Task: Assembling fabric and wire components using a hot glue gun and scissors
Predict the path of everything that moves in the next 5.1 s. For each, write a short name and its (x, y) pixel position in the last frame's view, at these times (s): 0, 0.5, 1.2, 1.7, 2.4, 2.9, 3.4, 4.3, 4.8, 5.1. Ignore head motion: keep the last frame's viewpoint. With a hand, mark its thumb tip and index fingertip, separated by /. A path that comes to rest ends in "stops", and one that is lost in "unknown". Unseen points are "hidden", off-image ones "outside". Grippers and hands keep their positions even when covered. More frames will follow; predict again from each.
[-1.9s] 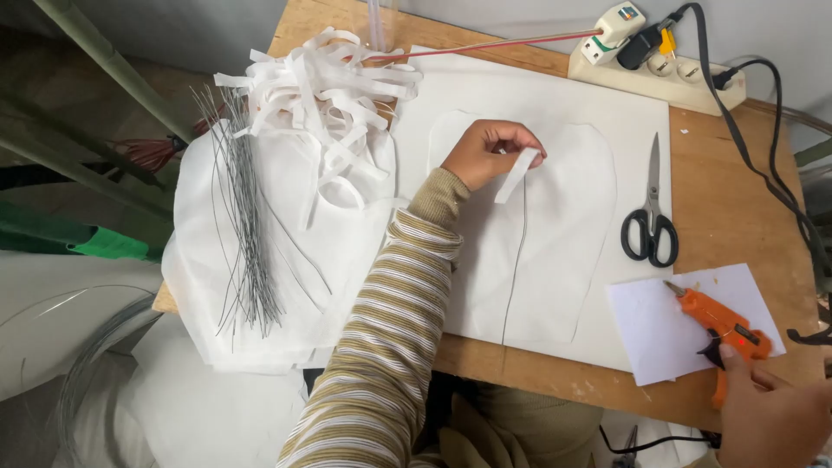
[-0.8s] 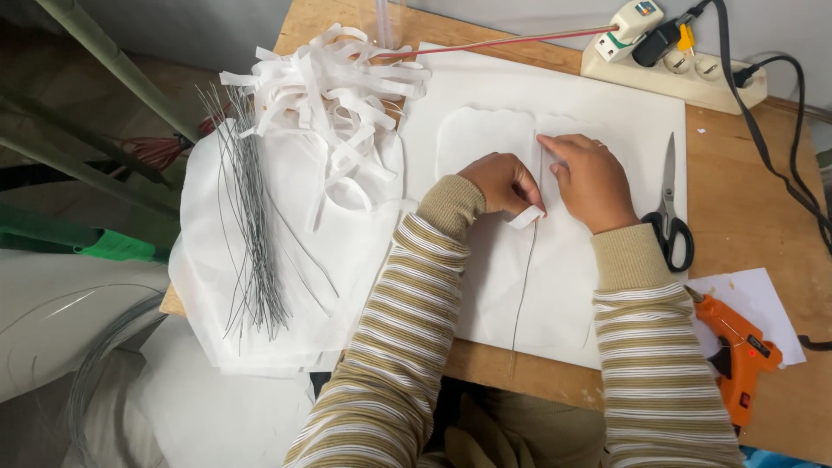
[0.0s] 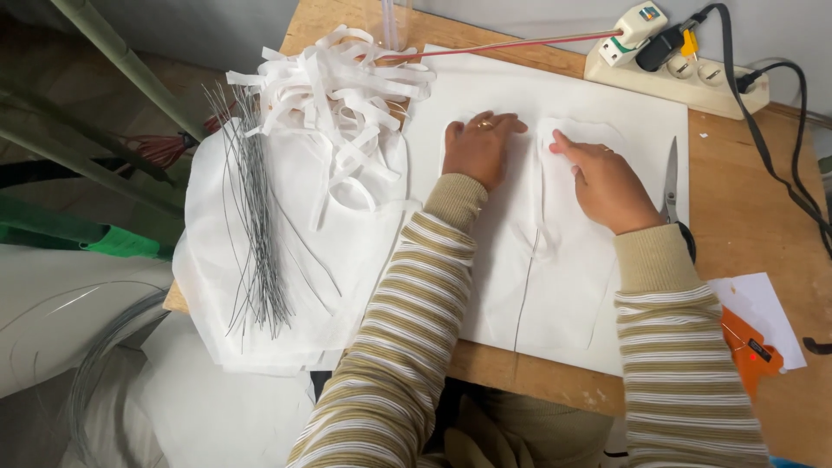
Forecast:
left hand: (494, 152)/(521, 130) (511, 157)/(531, 136) (527, 167)/(534, 140) (530, 167)/(532, 144) (537, 169)/(535, 145) (541, 181)/(537, 144) (541, 184)/(538, 144) (541, 183)/(538, 142) (517, 162)/(534, 140) (517, 163)/(535, 141)
right hand: (581, 170)/(553, 139) (574, 184)/(539, 162) (551, 249)/(555, 243) (510, 314)/(536, 296) (511, 370)/(524, 320) (518, 370)/(518, 326) (577, 191)/(550, 170) (572, 191)/(542, 165) (562, 202)/(536, 173) (557, 214)/(538, 185)

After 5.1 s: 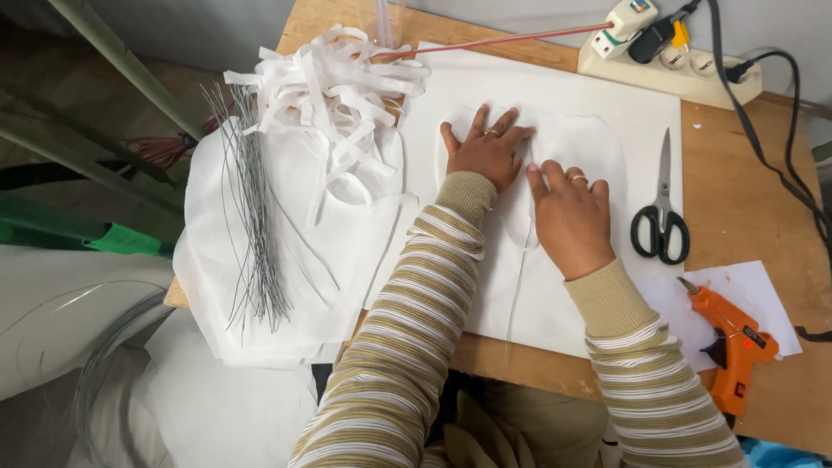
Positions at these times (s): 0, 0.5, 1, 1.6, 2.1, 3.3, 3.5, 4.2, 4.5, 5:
single thin metal wire: (523, 257) (523, 257) (523, 257) (523, 257) (523, 257) (524, 251) (531, 249) (534, 238) stops
left hand: (511, 156)/(528, 134) (508, 156)/(528, 132) (510, 156)/(527, 130) (509, 155)/(526, 131) (509, 157)/(527, 131) (524, 203)/(539, 198) (532, 211)/(532, 203) (529, 209)/(540, 179) stops
right hand: (551, 205)/(532, 177) (567, 193)/(533, 168) (542, 172)/(532, 158) (546, 168)/(535, 150) (549, 192)/(535, 168) (510, 356)/(510, 351) (545, 356)/(539, 336) (554, 294)/(542, 269) stops

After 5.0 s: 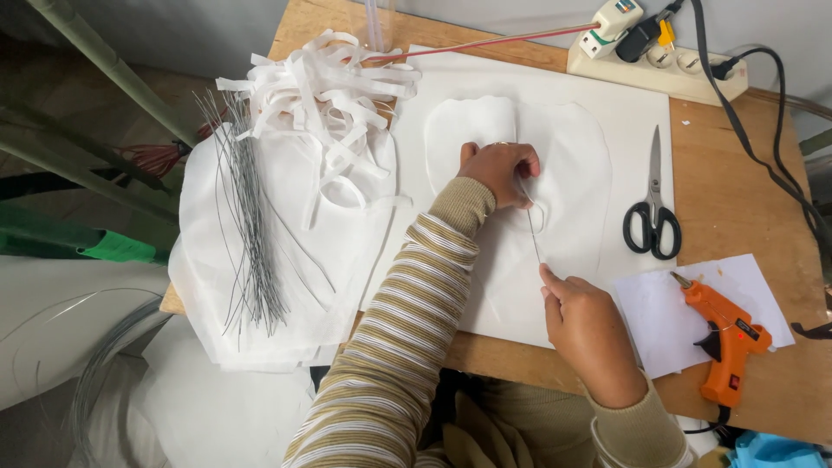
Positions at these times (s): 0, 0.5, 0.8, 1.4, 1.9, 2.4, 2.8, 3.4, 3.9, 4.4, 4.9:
orange hot glue gun: (732, 324) (732, 324) (732, 324) (732, 325) (755, 329) (640, 229) (598, 163) (579, 155) (583, 155) (581, 161) (580, 167)
narrow white fabric strip: (536, 208) (537, 210) (528, 207) (526, 170) (503, 131) (497, 130) (493, 125) stops
left hand: (525, 207)/(534, 178) (526, 208)/(532, 178) (506, 185)/(543, 174) (513, 162)/(544, 154) (496, 129)/(520, 122) (493, 107)/(510, 106) (489, 114)/(508, 105) (490, 115)/(509, 109) (489, 115)/(510, 108) (491, 108)/(509, 104) (493, 114)/(514, 110)
right hand: (553, 291)/(542, 270) (537, 294)/(550, 266) (537, 324)/(544, 291) (708, 360)/(762, 366) (734, 379)/(730, 357) (622, 284)/(612, 245) (599, 180)/(584, 192) (580, 176)/(572, 188) (585, 177)/(575, 189) (583, 187)/(573, 194) (583, 193)/(580, 209)

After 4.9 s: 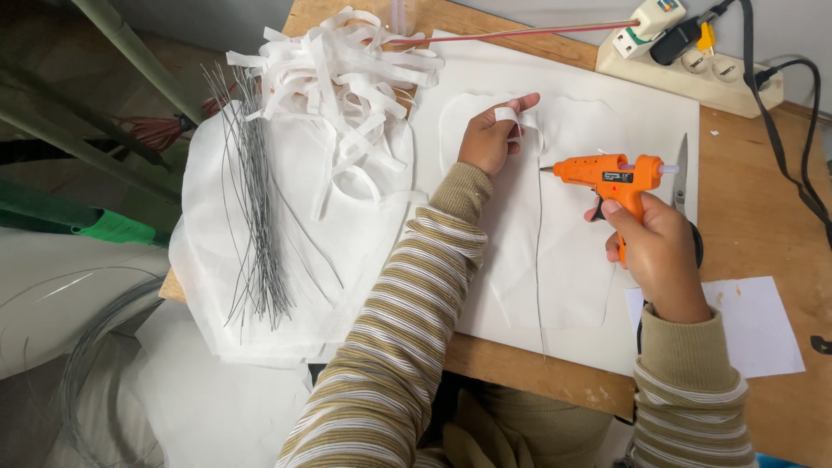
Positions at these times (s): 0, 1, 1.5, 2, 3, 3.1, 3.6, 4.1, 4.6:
left hand: (515, 111)/(538, 108) (513, 123)/(514, 132) (513, 122)/(504, 134) (514, 117)/(511, 133) (516, 115)/(516, 132) (515, 115)/(538, 116) (513, 120)/(524, 128) (514, 116)/(512, 133) (514, 116)/(515, 132)

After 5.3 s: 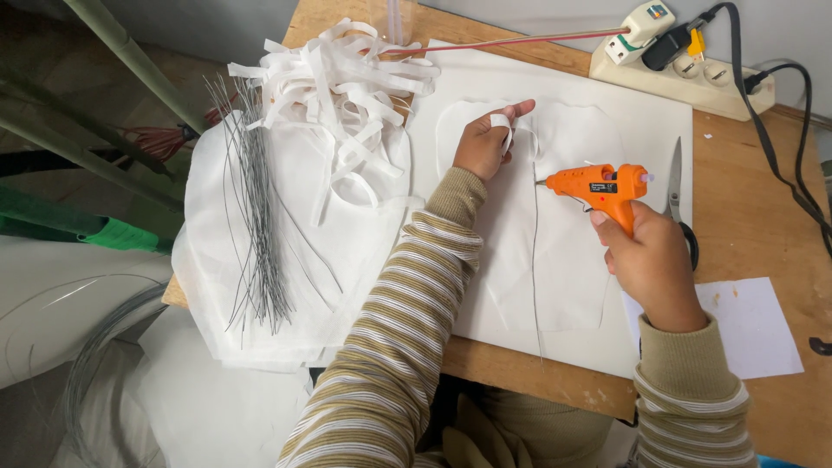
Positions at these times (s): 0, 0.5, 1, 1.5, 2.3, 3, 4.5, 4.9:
orange hot glue gun: (598, 186) (599, 196) (702, 278) (749, 347) stops
narrow white fabric strip: (510, 127) (509, 127) (513, 138) (531, 144) (556, 190) (538, 201) (539, 221) (539, 221)
left hand: (510, 119)/(534, 117) (509, 123)/(534, 116) (519, 110)/(538, 106) (543, 131)/(561, 115) (529, 143)/(550, 110) (528, 153)/(532, 155) (534, 196)/(534, 156) (541, 209)/(539, 146)
right hand: (601, 216)/(609, 242) (602, 225)/(615, 252) (704, 302)/(686, 300) (758, 365)/(771, 391) (554, 175)/(552, 169) (535, 221)/(541, 205) (562, 291)/(542, 272) (570, 203)/(542, 180)

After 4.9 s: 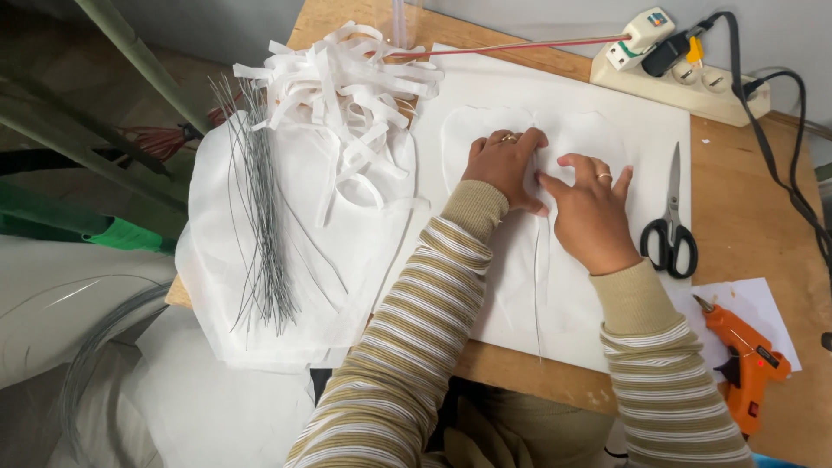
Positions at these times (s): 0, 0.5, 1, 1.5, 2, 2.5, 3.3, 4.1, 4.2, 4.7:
left hand: (543, 213)/(541, 151) (537, 222)/(541, 150) (542, 235)/(545, 142) (544, 238)/(544, 133) (544, 237)/(542, 128) (545, 236)/(543, 128) (541, 236)/(538, 127) (535, 178)/(541, 165) (543, 194)/(539, 179) (538, 215)/(530, 187)
right hand: (572, 207)/(544, 184) (572, 213)/(540, 200) (589, 214)/(551, 176) (584, 228)/(556, 181) (568, 193)/(552, 162) (563, 182)/(551, 158) (550, 220)/(549, 183) (533, 331)/(554, 323) (534, 332)/(554, 321) (545, 340)/(543, 316)

